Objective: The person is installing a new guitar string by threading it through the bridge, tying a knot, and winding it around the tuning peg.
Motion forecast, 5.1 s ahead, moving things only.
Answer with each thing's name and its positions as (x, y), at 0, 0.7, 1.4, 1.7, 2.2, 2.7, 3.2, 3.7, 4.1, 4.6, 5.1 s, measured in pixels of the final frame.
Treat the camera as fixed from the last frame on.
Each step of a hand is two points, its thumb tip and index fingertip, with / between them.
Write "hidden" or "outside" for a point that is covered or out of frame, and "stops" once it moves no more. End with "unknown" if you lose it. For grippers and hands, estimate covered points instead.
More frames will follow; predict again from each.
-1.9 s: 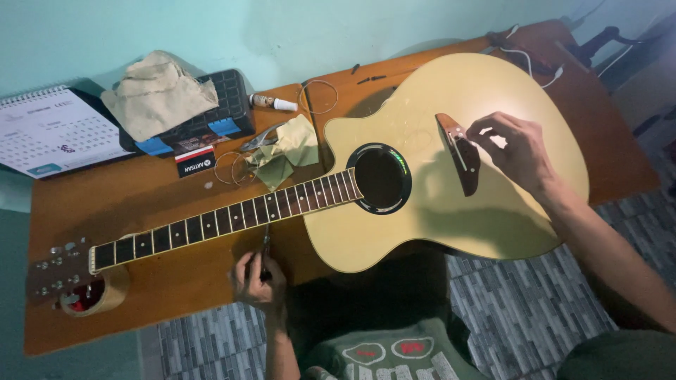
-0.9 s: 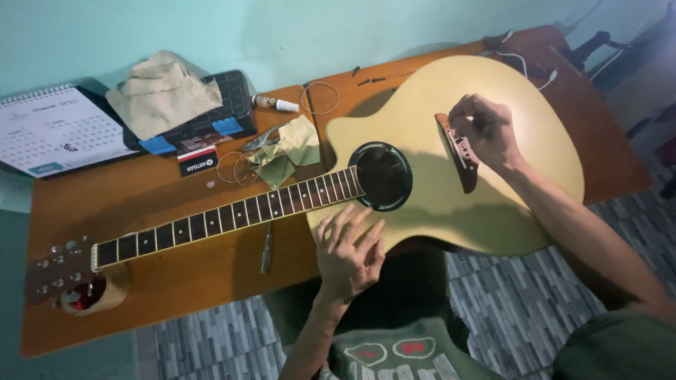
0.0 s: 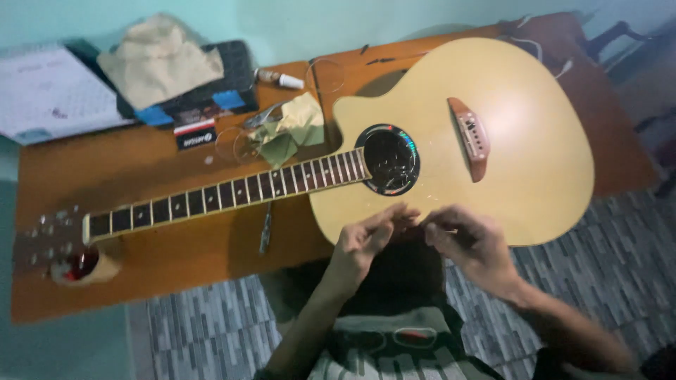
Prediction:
thin metal guitar string with pink tag: (414, 211) (387, 225) (367, 235) (366, 240) (387, 240) (357, 233) (366, 227) (366, 234) (347, 244) (305, 251) (299, 248)
left hand: (396, 224)/(409, 203) (342, 217)/(366, 225) (318, 227)/(339, 241) (316, 228)/(339, 238) (321, 235)/(329, 247) (304, 234)/(323, 244) (305, 237)/(324, 233) (348, 249)/(355, 238) (299, 253)/(310, 253) (219, 271)/(224, 280) (150, 259)/(148, 244)
right hand: (429, 228)/(423, 221) (414, 198)/(419, 185) (397, 200)/(388, 184) (405, 203)/(381, 180) (477, 294)/(464, 280) (409, 204)/(397, 218) (417, 199)/(395, 209) (391, 231)/(392, 254) (388, 238)/(377, 226) (398, 245)/(374, 245) (444, 246)/(428, 252)

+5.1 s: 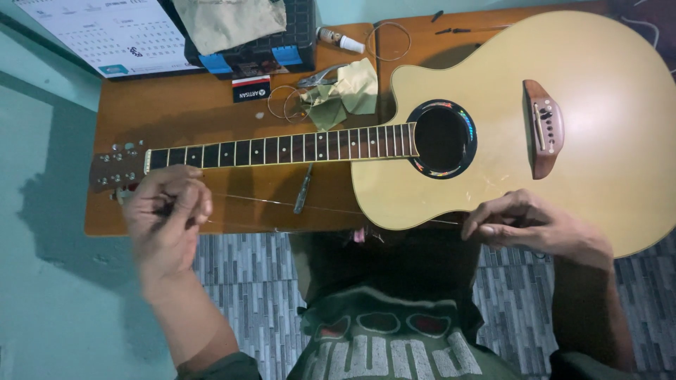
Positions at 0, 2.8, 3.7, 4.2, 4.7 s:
thin metal guitar string with pink tag: (333, 210) (132, 144) (299, 144) (246, 128) (181, 138)
left hand: (195, 193)/(195, 179) outside (230, 149)/(255, 160) (79, 154)/(108, 151) (19, 167)/(47, 163)
right hand: (485, 236)/(465, 240) (322, 177)/(305, 140) (353, 166)/(363, 169) (427, 111)/(412, 125) (334, 123)/(320, 115)

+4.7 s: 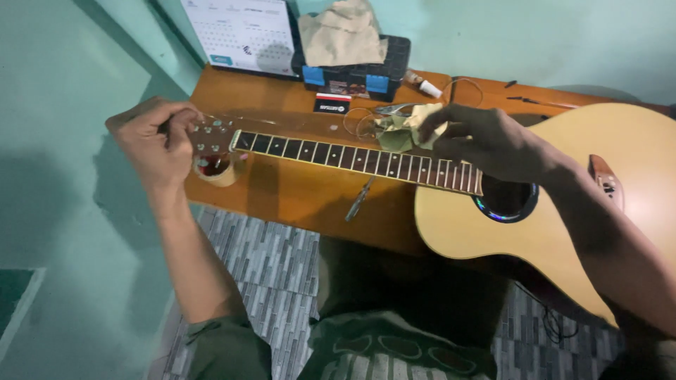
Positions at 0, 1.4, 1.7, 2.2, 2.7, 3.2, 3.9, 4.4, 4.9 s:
thin metal guitar string with pink tag: (312, 125) (263, 125) (369, 142) (419, 141) (429, 117) (412, 75) (436, 146) (457, 161) (426, 149)
left hand: (178, 113)/(199, 116) (134, 103)/(154, 103) (319, 139)/(331, 143) (414, 148)/(420, 147) (342, 145)/(361, 150) (368, 131)/(385, 120) (429, 148)/(444, 140) (457, 197)/(459, 168) (372, 171)/(383, 183)
right hand: (440, 146)/(427, 137) (379, 182)/(367, 140) (446, 175)/(431, 161) (446, 177)/(439, 150) (522, 105)/(510, 115) (429, 179)/(448, 122) (431, 167)/(434, 156) (452, 160)/(450, 157) (499, 130)/(498, 128)

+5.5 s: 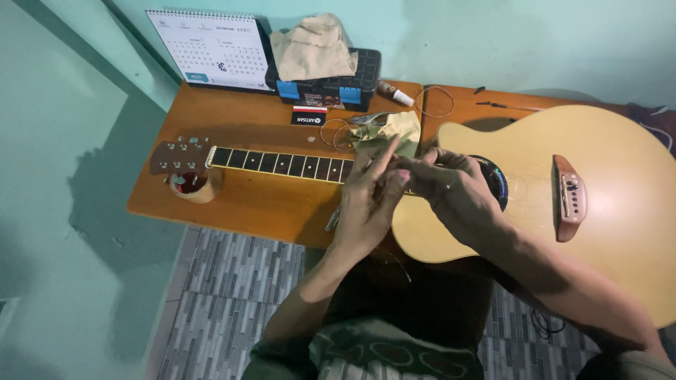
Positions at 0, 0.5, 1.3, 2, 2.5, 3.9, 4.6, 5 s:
thin metal guitar string with pink tag: (401, 169) (390, 188) (409, 163) (393, 173) (396, 161) (361, 135) (427, 151) (457, 167)
left hand: (393, 176)/(396, 138) (391, 173)/(388, 201) (400, 180)/(407, 174) (385, 176)/(392, 187) (389, 168)/(406, 187) (348, 136)/(368, 141) (384, 154)/(390, 151) (412, 166)/(434, 176)
right hand: (409, 160)/(417, 168) (396, 199)/(399, 153) (433, 131)/(422, 151) (411, 174)/(402, 180) (409, 154)/(401, 167) (444, 196)/(438, 156) (646, 166)/(634, 181) (530, 186)/(537, 173)

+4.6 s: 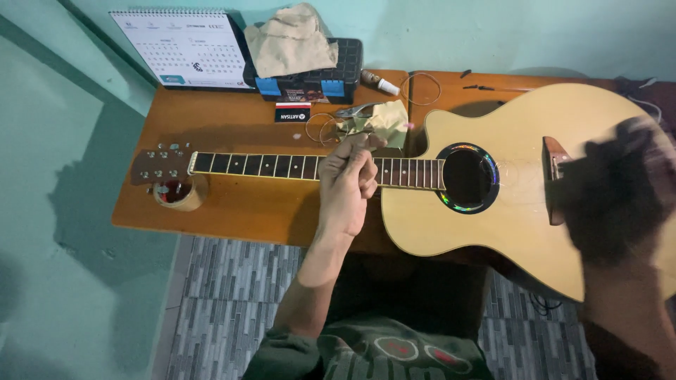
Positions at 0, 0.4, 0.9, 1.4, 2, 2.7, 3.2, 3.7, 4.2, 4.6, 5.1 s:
thin metal guitar string with pink tag: (412, 142) (445, 157) (428, 177) (439, 172) (432, 148) (442, 168) (407, 143) (442, 205) (438, 242) (446, 226) (439, 226)
left hand: (368, 148)/(374, 145) (397, 161)/(420, 170) (417, 163)/(436, 168) (422, 164)/(446, 169) (370, 147)/(382, 145) (413, 171)/(431, 178) (304, 147)/(311, 145) (418, 215)/(434, 222) (424, 222)/(442, 231) (425, 219)/(446, 231) (421, 215)/(435, 224)
right hand: (638, 146)/(625, 161) (521, 170)/(528, 156) (437, 195)/(424, 194) (444, 174)/(444, 175) outside/(662, 184) (460, 178)/(455, 173) (641, 140)/(633, 146) (467, 188)/(470, 203) (439, 254)/(448, 237) (460, 239)/(456, 218) (443, 236)/(440, 235)

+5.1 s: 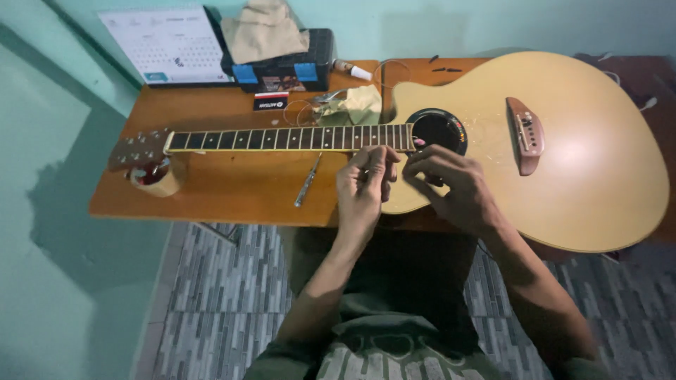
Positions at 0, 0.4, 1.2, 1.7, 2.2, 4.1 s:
thin metal guitar string with pink tag: (401, 164) (421, 145) (415, 175) (391, 191) (391, 181) (427, 170)
left hand: (382, 152)/(397, 162) (359, 156)/(374, 163) (357, 163)/(358, 161) (365, 165)/(373, 170) (365, 170)/(371, 167) (347, 172)/(361, 160)
right hand: (407, 176)/(403, 172) (639, 159)/(645, 135) (473, 163)/(469, 166) (404, 221)/(401, 200) (419, 204)/(421, 186) (549, 200)/(562, 205)

